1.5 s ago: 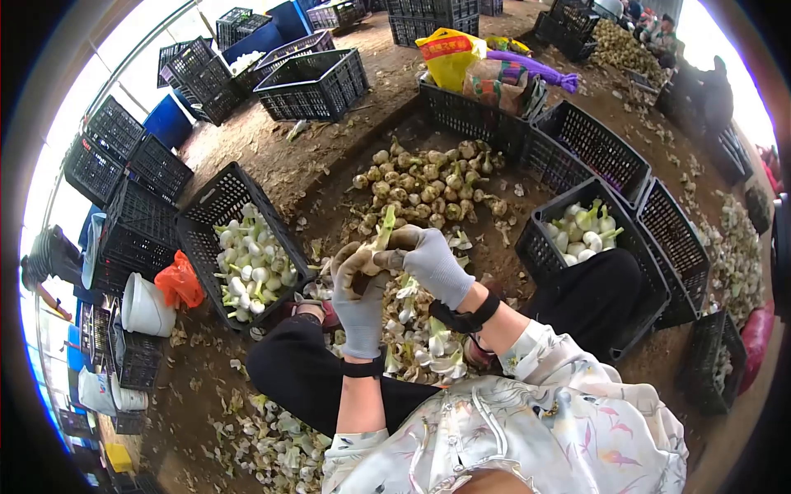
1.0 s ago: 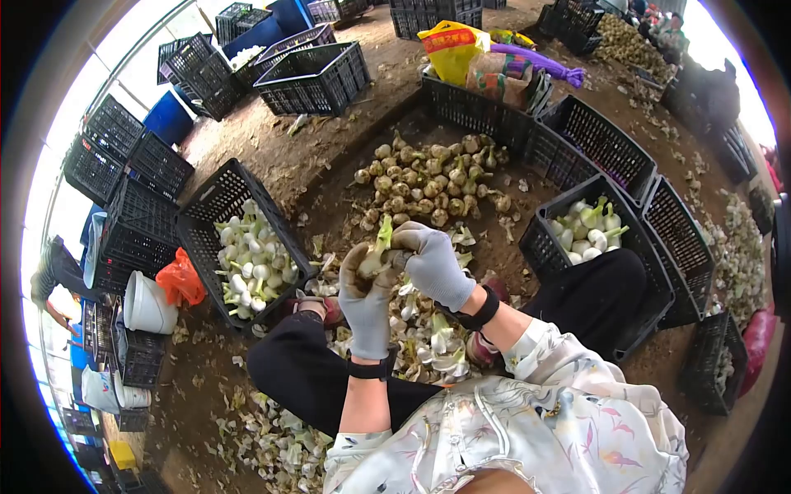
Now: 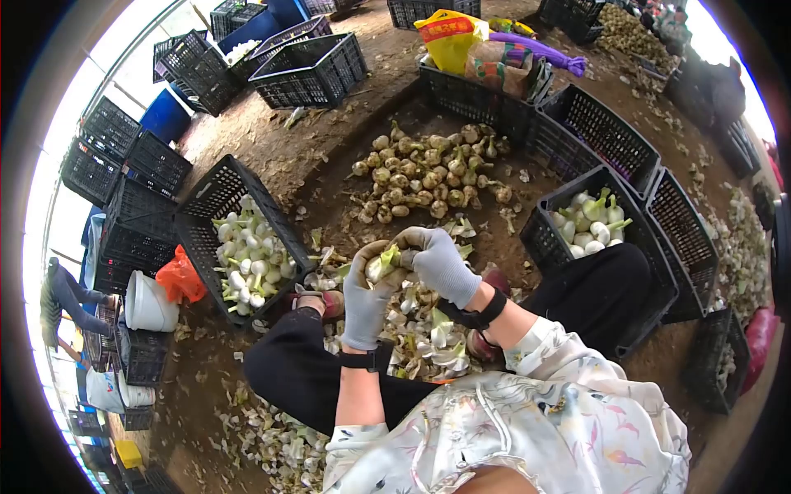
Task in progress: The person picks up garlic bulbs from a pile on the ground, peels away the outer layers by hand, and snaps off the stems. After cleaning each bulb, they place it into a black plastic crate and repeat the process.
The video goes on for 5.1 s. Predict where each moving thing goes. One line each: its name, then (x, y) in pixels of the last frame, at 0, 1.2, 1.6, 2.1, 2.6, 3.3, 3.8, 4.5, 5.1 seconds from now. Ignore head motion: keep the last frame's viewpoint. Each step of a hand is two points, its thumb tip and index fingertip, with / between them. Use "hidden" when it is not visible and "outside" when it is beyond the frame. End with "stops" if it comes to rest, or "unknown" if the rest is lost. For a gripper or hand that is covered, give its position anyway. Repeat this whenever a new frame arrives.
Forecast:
garlic bulb with thin stem: (502, 193) (502, 193) (481, 201) (394, 233) (388, 260) (379, 266) (373, 301) (358, 270) (284, 246)
left hand: (403, 272)/(387, 244) (439, 241)/(423, 233) (417, 234)/(397, 225) (408, 246)/(379, 224) (405, 273)/(374, 253) (395, 272)/(370, 240) (394, 314)/(367, 261) (359, 272)/(348, 253) (271, 254)/(282, 233)
right hand: (394, 254)/(390, 249) (521, 151)/(525, 151) (482, 202)/(484, 198) (395, 224)/(393, 221) (399, 253)/(392, 248) (404, 264)/(397, 252) (442, 227)/(440, 221) (385, 271)/(383, 266) (449, 215)/(451, 208)

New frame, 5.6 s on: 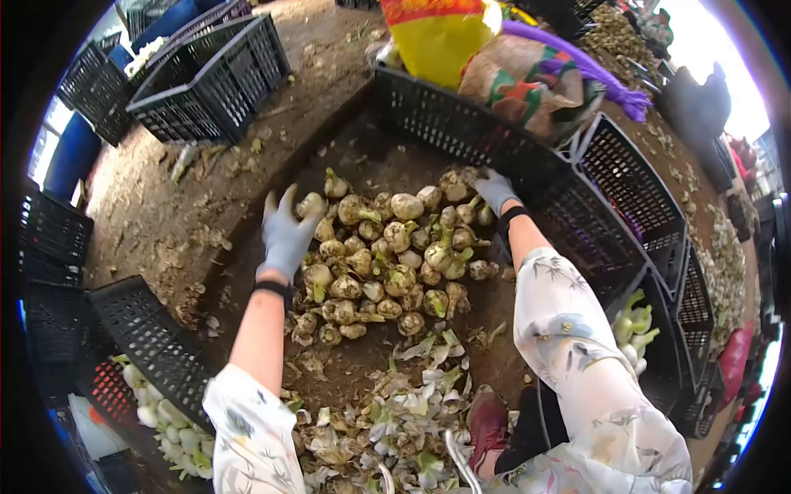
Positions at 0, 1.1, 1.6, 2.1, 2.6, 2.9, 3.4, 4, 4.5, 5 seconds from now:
pile of unpeeled garlic bulbs: (386, 256) (355, 380) (355, 397) stops
garlic bulb with green stem: hidden (344, 378) outside outside outside outside outside outside outside outside
left hand: (320, 207)/(292, 186) (324, 374)/(314, 347) outside outside outside outside outside outside outside outside
right hand: (462, 175)/(478, 168) (368, 353)/(363, 341) outside outside outside outside outside outside/(444, 492) outside outside

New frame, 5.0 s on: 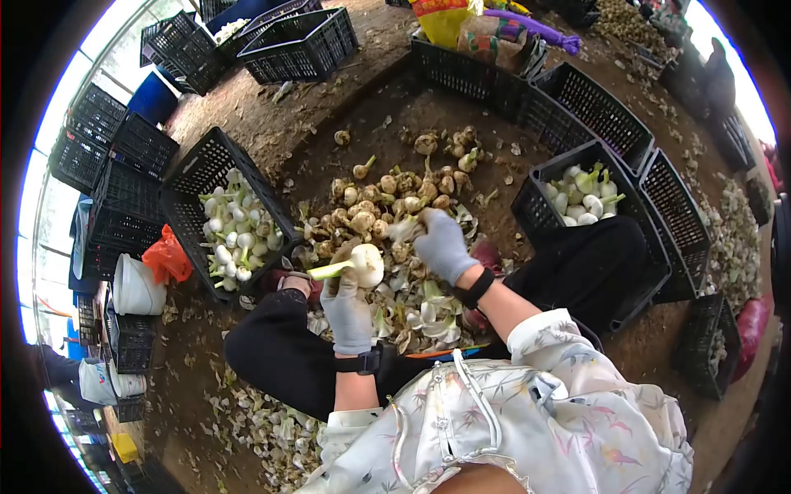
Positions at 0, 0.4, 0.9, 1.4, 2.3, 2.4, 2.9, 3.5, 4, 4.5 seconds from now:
garlic bulb with green stem: (365, 264) (363, 260) (362, 265) (415, 231) hidden hidden hidden hidden hidden hidden
large garlic bulb with thick stem: (425, 143) (425, 143) (425, 143) (425, 143) (386, 175) (363, 232) (365, 257) (356, 258) (364, 275) (360, 291)
left hand: (347, 266)/(344, 249) (371, 259)/(357, 247) (340, 266)/(339, 252) (358, 236)/(364, 213) (360, 224)/(359, 223) (354, 230)/(354, 222) (390, 271)/(344, 243) (348, 273)/(347, 253) (375, 295)/(350, 253) (391, 306)/(339, 250)
right hand: (418, 231)/(420, 224) (391, 263)/(387, 251) (413, 236)/(416, 226) (433, 198)/(409, 203) (387, 170)/(387, 150) (372, 223)/(359, 195) (362, 241)/(364, 236) (387, 261)/(379, 246) (406, 222)/(403, 212) (371, 283)/(361, 265)

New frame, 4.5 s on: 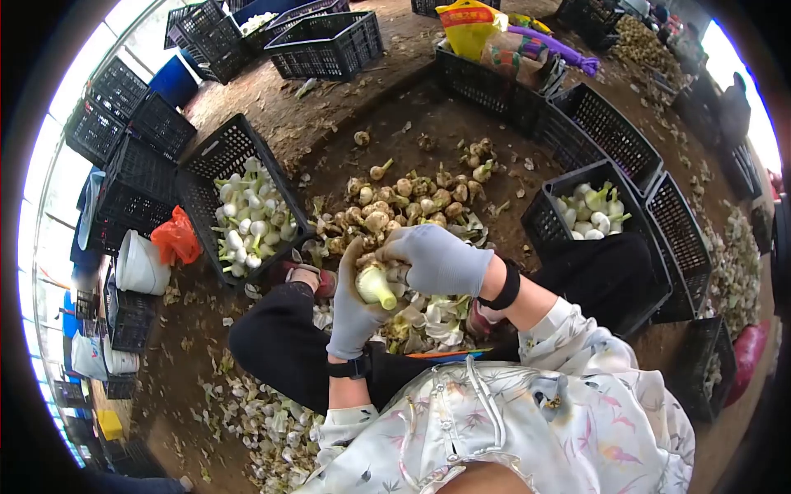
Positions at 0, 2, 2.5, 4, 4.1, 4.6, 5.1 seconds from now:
large garlic bulb with thick stem: (374, 283) (484, 221) (570, 210) stops
garlic bulb with yellowish stem: hidden hidden (411, 235) (376, 272) (372, 271) (377, 275) (366, 273)
left hand: (407, 297)/(360, 239) (364, 225)/(369, 210) (407, 239)/(381, 217) (399, 283)/(371, 241) (396, 284)/(362, 240) (406, 283)/(376, 237) (336, 262)/(356, 256)
right hand: (391, 273)/(382, 255) (502, 192)/(481, 184) (421, 210)/(422, 211) (441, 225)/(437, 224) (428, 252)/(430, 238) (405, 266)/(404, 255) (432, 230)/(435, 224)

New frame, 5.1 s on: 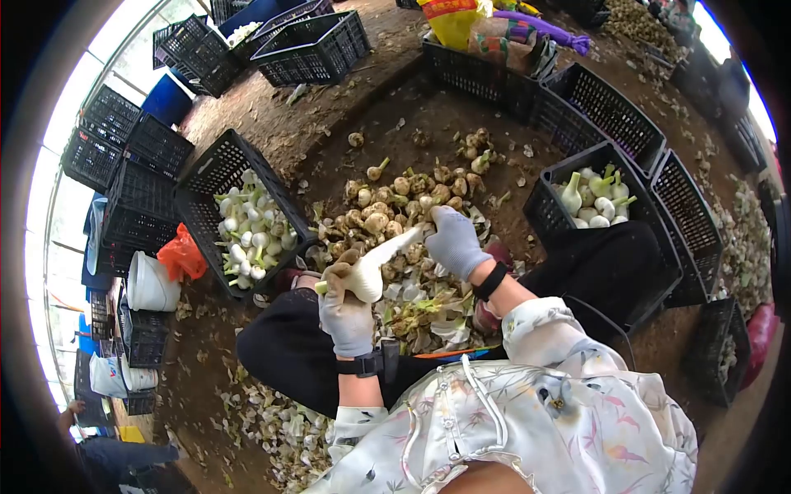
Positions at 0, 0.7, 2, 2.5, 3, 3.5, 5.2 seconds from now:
garlic bulb with yellowish stem: (362, 280) (586, 190) hidden hidden hidden hidden hidden
large garlic bulb with green stem: hidden hidden (376, 263) (364, 268) (369, 299) (376, 298) (486, 197)
left hand: (327, 275)/(346, 267) (324, 260)/(325, 248) (398, 283)/(356, 254) (363, 277)/(352, 251) (390, 326)/(356, 265) (407, 309)/(365, 255) (343, 246)/(354, 232)
right hand: (426, 231)/(429, 225) (433, 201)/(418, 191) (398, 255)/(387, 242) (396, 265)/(389, 256) (433, 245)/(428, 235) (401, 284)/(394, 272) (507, 180)/(475, 174)

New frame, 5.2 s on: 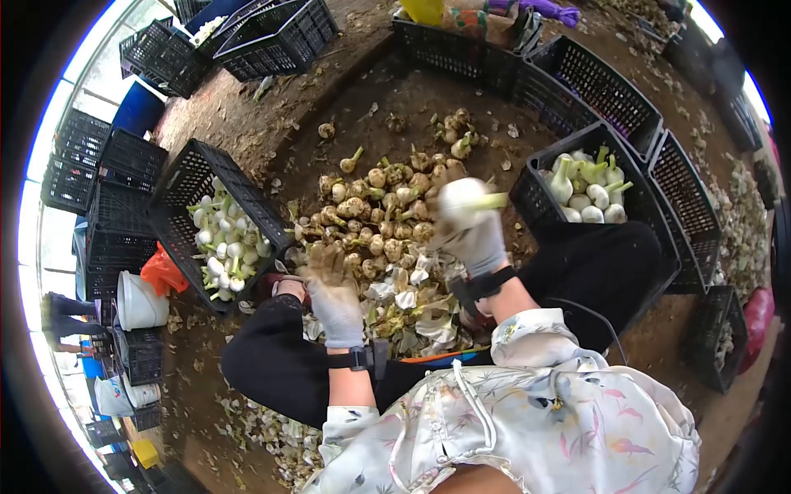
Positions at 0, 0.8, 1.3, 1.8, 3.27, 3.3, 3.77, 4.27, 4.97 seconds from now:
garlic bulb with pale stem: hidden (355, 255) (352, 277) (346, 287) (327, 295) (325, 293) (301, 317) (404, 203) (635, 209)
left hand: (309, 265)/(320, 247) (366, 263)/(345, 243) (380, 282)/(341, 259) (365, 287)/(340, 259) (351, 309)/(308, 275) (346, 306)/(304, 277) (278, 309)/(283, 284) (394, 197)/(402, 191) (388, 232)/(353, 197)
right hand: (486, 179)/(449, 175) (375, 228)/(370, 218) (366, 267)/(360, 249) (370, 277)/(364, 261) (359, 274)/(357, 262) (359, 274)/(358, 261) (398, 266)/(397, 255) (417, 219)/(420, 206) (369, 196)/(366, 194)

